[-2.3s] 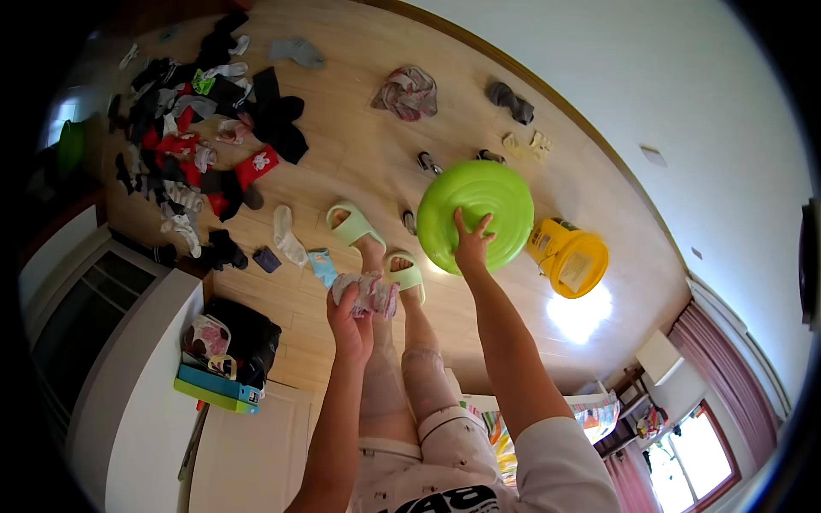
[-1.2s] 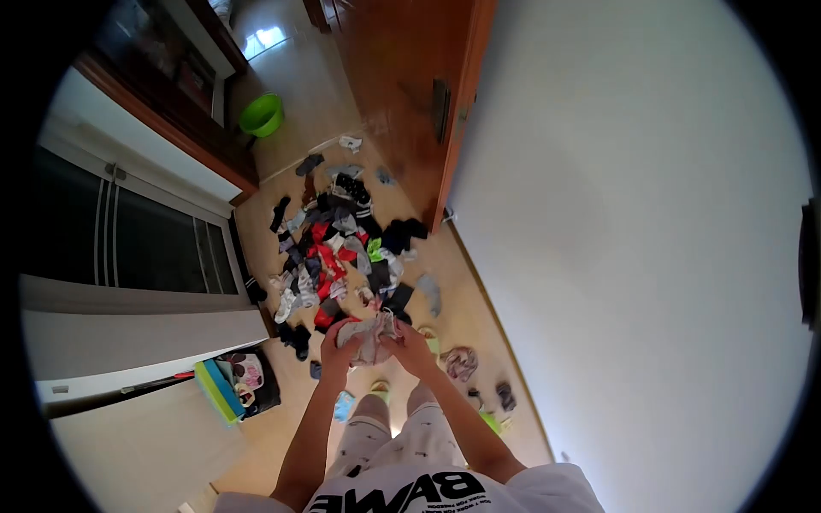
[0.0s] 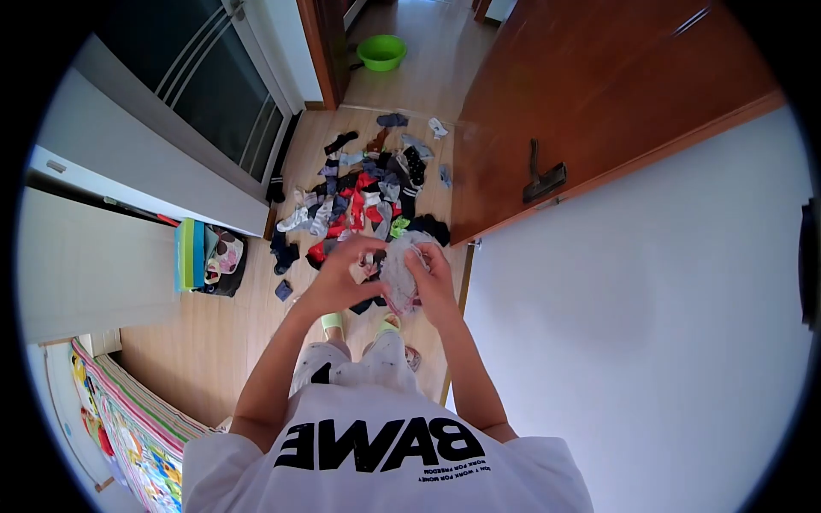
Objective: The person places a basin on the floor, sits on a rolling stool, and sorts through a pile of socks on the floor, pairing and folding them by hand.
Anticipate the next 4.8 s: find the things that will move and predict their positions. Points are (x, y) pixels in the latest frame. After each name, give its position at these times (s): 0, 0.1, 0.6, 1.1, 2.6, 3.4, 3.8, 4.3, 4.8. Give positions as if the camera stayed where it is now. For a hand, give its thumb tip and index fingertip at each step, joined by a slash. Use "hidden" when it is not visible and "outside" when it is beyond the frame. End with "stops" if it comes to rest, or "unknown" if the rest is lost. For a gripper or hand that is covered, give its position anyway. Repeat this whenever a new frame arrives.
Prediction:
white and pink cloth: (404, 269) (398, 284) (415, 307) (541, 170) (522, 177) (530, 180) stops
left hand: (381, 287)/(386, 248) (395, 304)/(398, 263) (389, 292)/(397, 287) (514, 114)/(526, 96) (246, 262)/(250, 254) (251, 127)/(257, 125) (266, 70)/(270, 71) outside (366, 4)/(366, 7)
right hand: (408, 252)/(408, 252) (405, 258)/(406, 258) (417, 323)/(428, 312) (570, 188)/(581, 168) (521, 162)/(535, 138) (436, 213)/(451, 198) (356, 92)/(365, 81) (361, 64)/(375, 62) (392, 48)/(398, 51)

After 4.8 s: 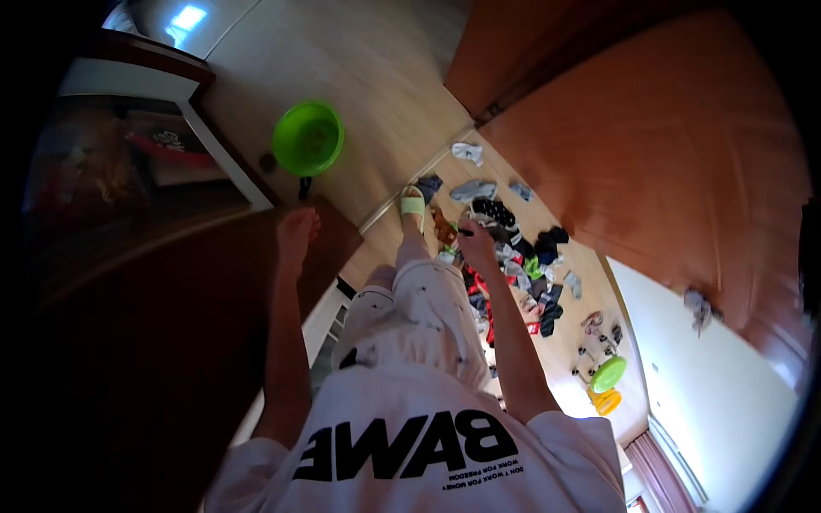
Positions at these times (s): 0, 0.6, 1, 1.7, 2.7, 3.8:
green plastic basin: (308, 139) (308, 139) (306, 140) (432, 122) (504, 298) (413, 349)
left hand: (310, 213)/(314, 211) (332, 160)/(336, 165) (317, 160)/(324, 161) (399, 146)/(395, 149) (581, 133)/(582, 140) (591, 289)/(589, 293)
right hand: (459, 233)/(461, 220) (382, 147)/(384, 144) (363, 159)/(365, 157) (444, 176)/(442, 185) (458, 313)/(451, 304) (393, 341)/(392, 335)

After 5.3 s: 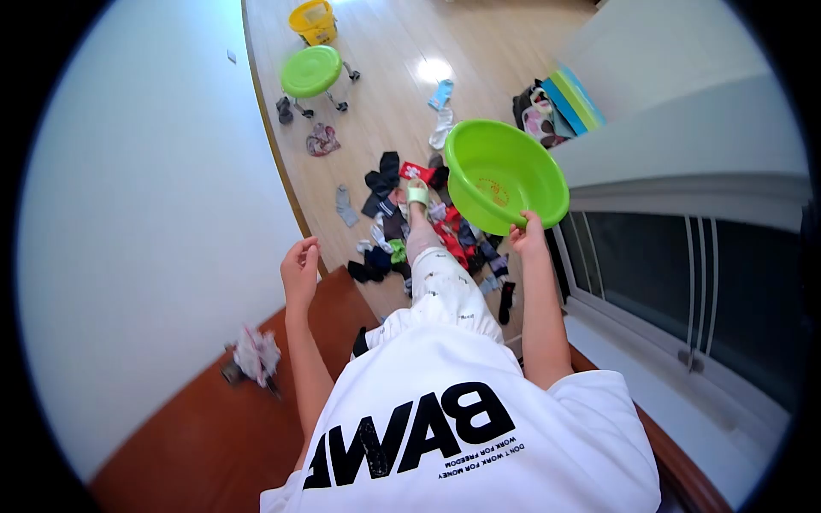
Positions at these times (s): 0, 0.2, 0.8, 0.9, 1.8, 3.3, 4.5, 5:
green plastic basin: (505, 177) (475, 149) (495, 115) (501, 122) (403, 125) outside (401, 39) (381, 40)
green rolling stool: (310, 72) (310, 72) (310, 72) (310, 72) (310, 72) (310, 72) (301, 89) (301, 108)
left hand: (312, 247)/(315, 240) (301, 186)/(304, 182) (330, 39)/(334, 41) (339, 21)/(344, 23) (381, 65)/(377, 74) outside (316, 67)/(324, 62) (340, 48)/(337, 52)
right hand: (521, 210)/(517, 215) (493, 164)/(489, 170) (496, 114)/(493, 120) (485, 122)/(482, 128) (353, 130)/(346, 128) outside (398, 22)/(398, 25) (386, 17)/(385, 20)

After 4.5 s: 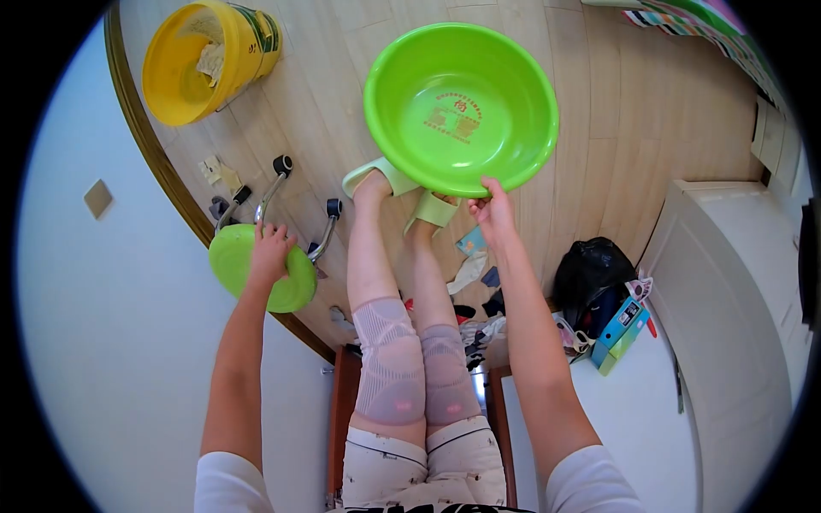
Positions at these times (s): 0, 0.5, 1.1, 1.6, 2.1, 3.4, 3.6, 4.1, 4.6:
green plastic basin: (460, 110) (418, 129) (129, 211) (183, 75) (179, 92) (466, 205) stops
green rolling stool: (262, 268) (274, 292) (274, 292) (274, 292) (274, 292) (274, 292) (274, 292) (279, 288) (295, 329)
left hand: (283, 271)/(292, 241) (328, 260)/(320, 249) (87, 340)/(86, 324) (102, 251)/(96, 225) (154, 247)/(160, 230) (366, 315)/(365, 307) (326, 298)/(328, 287) (317, 280)/(312, 274) (327, 298)/(321, 296)
right hand: (483, 176)/(478, 181) (460, 198)/(455, 205) (176, 340)/(146, 281) (185, 95)/(182, 104) (233, 118)/(222, 127) (406, 324)/(408, 322) (365, 335)/(366, 332) (298, 308)/(291, 298) (308, 320)/(298, 319)

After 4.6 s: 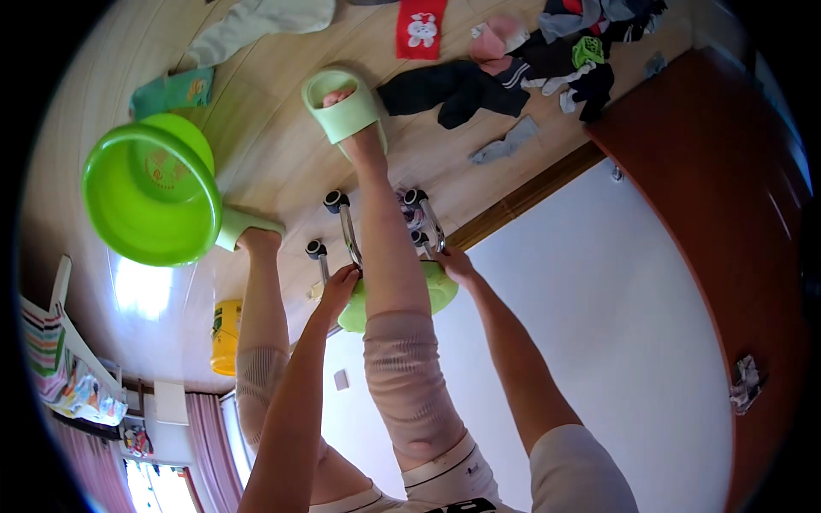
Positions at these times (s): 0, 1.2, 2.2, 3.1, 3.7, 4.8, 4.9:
green rolling stool: (423, 290) (399, 297) stops
red and grey patterned cloth: (410, 213) (389, 216) (229, 251) (135, 413) (183, 426) (187, 397) (182, 400)
left hand: (353, 270)/(359, 267) (358, 164)/(363, 161) (204, 259)/(229, 235) (160, 466)/(149, 452) (213, 472)/(202, 435) (182, 467)/(166, 450) (204, 473)/(181, 454)
right hand: (431, 253)/(434, 260) (400, 216)/(411, 213) (223, 371)/(237, 352) (141, 492)/(129, 468) outside outside outside

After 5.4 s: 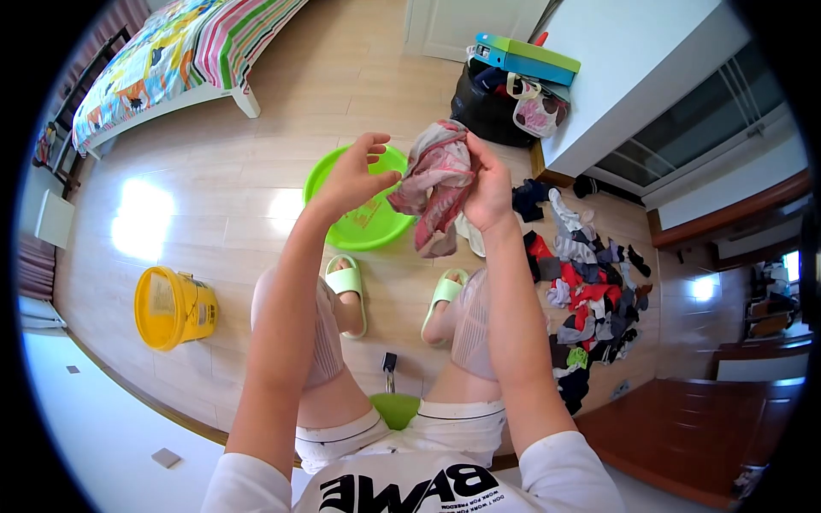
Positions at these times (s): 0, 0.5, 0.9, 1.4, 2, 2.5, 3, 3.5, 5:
red and grey patterned cloth: (435, 185) (391, 174) (218, 263) (261, 356) stops
dark grey socks: hidden hidden (292, 431) (292, 431) (292, 431) (285, 432) (284, 428) (258, 381) (293, 377)
pale yellow socks: hidden hidden (273, 395) (273, 395) (273, 395) (273, 395) (273, 395) (273, 395) (314, 341)
left hand: (396, 176)/(387, 141) (371, 174)/(372, 156) (203, 281)/(198, 272) (228, 338)/(221, 339) (236, 358)/(236, 354) (301, 424)/(290, 422) (307, 418)/(295, 418) (277, 384)/(277, 378) (259, 368)/(260, 364)
right hand: (474, 133)/(444, 123) (425, 130)/(405, 131) (388, 149)/(377, 155) (365, 168)/(357, 175) (367, 210)/(365, 212) (260, 406)/(264, 403) (286, 373)/(292, 370) (268, 368)/(270, 354) (292, 365)/(289, 355)

